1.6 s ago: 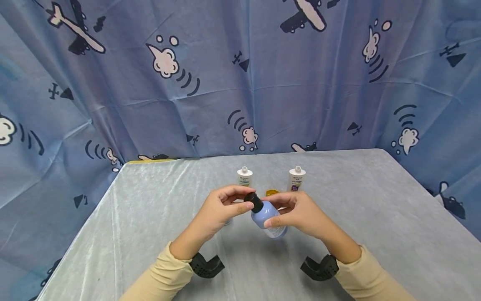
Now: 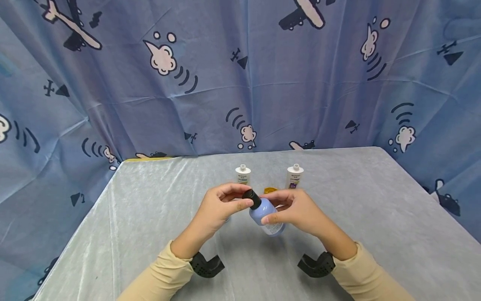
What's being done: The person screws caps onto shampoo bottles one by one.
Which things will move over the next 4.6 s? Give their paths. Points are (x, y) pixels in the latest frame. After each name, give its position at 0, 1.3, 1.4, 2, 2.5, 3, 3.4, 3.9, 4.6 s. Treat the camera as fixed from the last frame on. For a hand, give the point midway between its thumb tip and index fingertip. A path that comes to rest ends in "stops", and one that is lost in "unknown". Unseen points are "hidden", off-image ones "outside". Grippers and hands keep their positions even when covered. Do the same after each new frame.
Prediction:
light blue round bottle: (266, 216) (254, 202) (254, 199) (236, 173) (221, 166) (211, 173) (202, 180) (199, 187) (199, 189)
black screw cap: (252, 198) (241, 181) (239, 178) (222, 153) (205, 147) (199, 154) (193, 161) (193, 168) (193, 173)
left hand: (260, 196) (249, 178) (247, 174) (231, 149) (215, 143) (210, 149) (205, 157) (205, 165) (204, 169)
right hand: (269, 209) (256, 192) (254, 189) (237, 164) (225, 158) (222, 162) (227, 168) (230, 173) (239, 171)

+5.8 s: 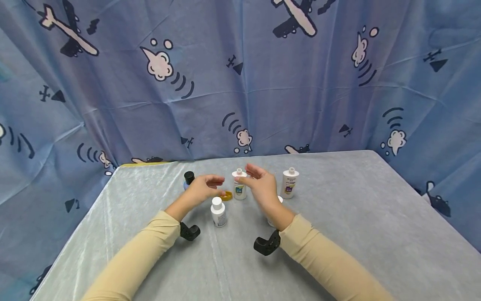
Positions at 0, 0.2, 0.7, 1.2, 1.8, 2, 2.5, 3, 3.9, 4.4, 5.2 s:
white shampoo bottle with teal label: (240, 185) (240, 185) (240, 185) (239, 184) (239, 181) (243, 180) (261, 185) (265, 194) (270, 202) (270, 208) (268, 211)
amber oval cap: (226, 196) (226, 196) (226, 196) (225, 195) (215, 176) (217, 177) (229, 183) (238, 186) (243, 191) stops
left hand: (233, 185) (234, 188) (236, 192) (235, 194) (225, 177) (227, 178) (238, 183) (247, 186) (251, 191) stops
right hand: (249, 170) (248, 171) (248, 176) (246, 180) (245, 178) (249, 178) (267, 183) (271, 189) (273, 197) (273, 204) (269, 207)

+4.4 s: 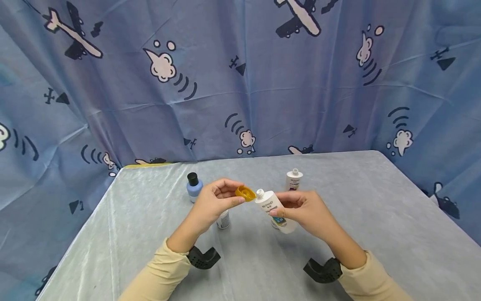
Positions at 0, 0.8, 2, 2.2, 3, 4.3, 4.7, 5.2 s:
white shampoo bottle with teal label: (276, 212) (272, 216) (271, 221) stops
amber oval cap: (245, 193) (245, 194) (251, 206) stops
left hand: (252, 193) (253, 191) (259, 203) (260, 204) (254, 193) (256, 197) (259, 199) (259, 202)
right hand: (277, 205) (272, 208) (270, 215) stops

